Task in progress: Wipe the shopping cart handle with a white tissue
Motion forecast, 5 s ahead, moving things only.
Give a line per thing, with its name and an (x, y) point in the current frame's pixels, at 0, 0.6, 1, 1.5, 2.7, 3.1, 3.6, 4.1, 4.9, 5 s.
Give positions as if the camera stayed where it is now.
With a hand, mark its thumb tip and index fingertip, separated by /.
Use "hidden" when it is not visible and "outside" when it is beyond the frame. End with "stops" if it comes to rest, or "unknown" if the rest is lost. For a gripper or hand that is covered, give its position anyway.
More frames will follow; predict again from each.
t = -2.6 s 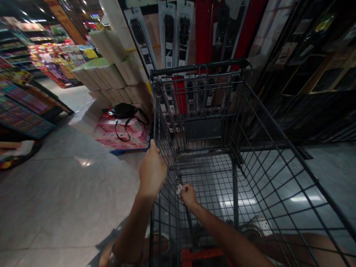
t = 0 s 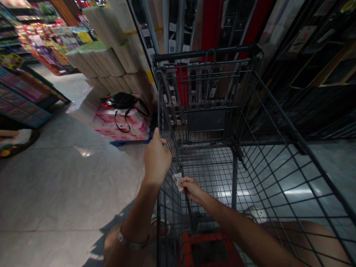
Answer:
white tissue: (178, 181) (201, 167) (200, 186) hidden (211, 174) (209, 165) (208, 163) (202, 165) (189, 162) (189, 162)
left hand: (162, 146)/(159, 128) (163, 147)/(158, 128) (172, 147)/(171, 130) (213, 185)/(208, 178) (205, 186)/(202, 175) (206, 186)/(202, 175) (207, 186)/(203, 175) (208, 185)/(203, 175) (211, 187)/(206, 180) (211, 187)/(206, 179)
right hand: (180, 187)/(181, 184) (207, 172)/(203, 167) (204, 187)/(199, 187) (213, 181)/(209, 181) (213, 172)/(209, 173) (212, 165)/(207, 164) (211, 162)/(206, 161) (207, 169)/(200, 168) (194, 164)/(187, 165) (194, 164)/(187, 165)

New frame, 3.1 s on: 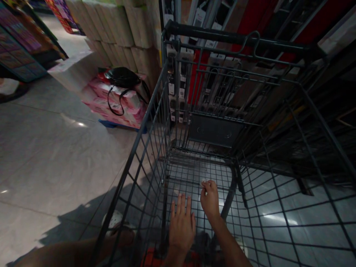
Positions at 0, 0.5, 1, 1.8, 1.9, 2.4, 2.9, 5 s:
white tissue: (202, 185) (200, 182) (193, 183) (179, 175) (178, 174) (202, 172) (175, 169) (178, 151)
right hand: (204, 188)/(199, 184) (204, 183)/(199, 180) (198, 191)/(190, 187) (184, 180)/(175, 177) (184, 179)/(175, 177) (205, 176)/(199, 173) (181, 173)/(172, 172) (180, 156)/(178, 155)

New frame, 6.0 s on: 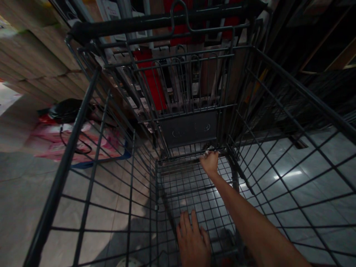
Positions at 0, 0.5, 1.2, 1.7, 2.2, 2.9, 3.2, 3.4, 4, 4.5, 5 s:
white tissue: (208, 153) (182, 161) (205, 149) (200, 158) (212, 151) (185, 174) (198, 170) (213, 164) (198, 166) (193, 192) (199, 176)
right hand: (205, 157)/(206, 154) (188, 164)/(184, 164) (211, 154)/(207, 154) (207, 162)/(201, 160) (217, 159)/(211, 157) (191, 180)/(184, 179) (207, 175)/(199, 173) (218, 166)/(212, 164) (203, 173)/(197, 170) (200, 193)/(196, 195) (198, 178)/(198, 175)

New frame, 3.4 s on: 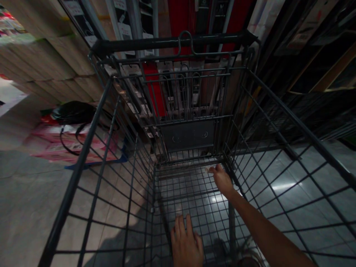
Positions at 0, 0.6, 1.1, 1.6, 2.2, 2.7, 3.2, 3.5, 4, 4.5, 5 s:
white tissue: (210, 171) (195, 172) (189, 198) (196, 183) (190, 200) (195, 188) (199, 221) (211, 193) (201, 197) (210, 190) (158, 204)
left hand: (192, 231)/(189, 216) (192, 230)/(189, 215) (193, 229)/(189, 215) (192, 229)/(189, 215) (193, 230)/(190, 215) (193, 225)/(189, 209) (194, 221)/(189, 208) (190, 224)/(189, 212) (192, 224)/(190, 215) (193, 225)/(191, 215) (190, 226)/(192, 217)
right hand: (215, 173)/(209, 171) (200, 179)/(194, 176) (196, 199)/(192, 202) (195, 184)/(195, 181) (194, 204)/(187, 205) (200, 193)/(194, 189) (208, 222)/(200, 219) (216, 197)/(210, 193) (206, 201)/(200, 197) (213, 190)/(210, 187) (165, 204)/(159, 205)

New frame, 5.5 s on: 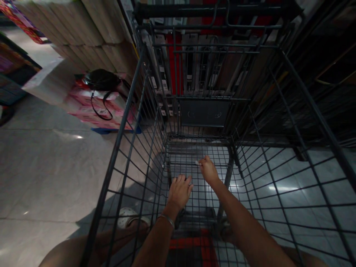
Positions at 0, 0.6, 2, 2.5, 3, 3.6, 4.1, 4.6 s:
white tissue: (197, 163) (227, 166) (209, 169) (196, 177) (191, 192) (198, 170) (188, 191) (200, 187)
left hand: (192, 185)/(191, 178) (185, 168)/(183, 161) (181, 167)/(179, 159) (188, 184)/(186, 172) (182, 196)/(185, 177) (181, 202)/(187, 181) (182, 197)/(187, 180) (183, 195)/(187, 180)
right hand: (203, 165)/(198, 164) (230, 167)/(227, 165) (213, 172)/(210, 170) (205, 180)/(198, 177) (198, 197)/(190, 193) (205, 173)/(198, 171) (194, 195)/(186, 193) (204, 190)/(198, 187)

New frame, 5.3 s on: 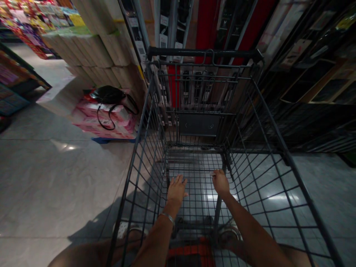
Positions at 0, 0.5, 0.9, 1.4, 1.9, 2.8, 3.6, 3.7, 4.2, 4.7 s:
white tissue: (212, 174) (191, 192) (216, 178) (202, 190) (209, 189) (209, 188) (203, 195) (203, 196) (193, 203) (207, 182)
left hand: (185, 193)/(187, 180) (185, 191)/(187, 180) (185, 194)/(187, 180) (185, 193)/(187, 180) (187, 192)/(187, 181) (186, 190)/(189, 178) (186, 193)/(187, 180) (186, 195)/(187, 181) (184, 208)/(181, 187) (185, 209)/(182, 187)
right hand: (215, 177)/(212, 175) (196, 195)/(192, 193) (218, 178)/(217, 178) (205, 192)/(203, 189) (213, 192)/(209, 189) (214, 190)/(211, 187) (207, 192)/(203, 188) (205, 194)/(202, 194) (198, 209)/(193, 208) (207, 182)/(205, 181)

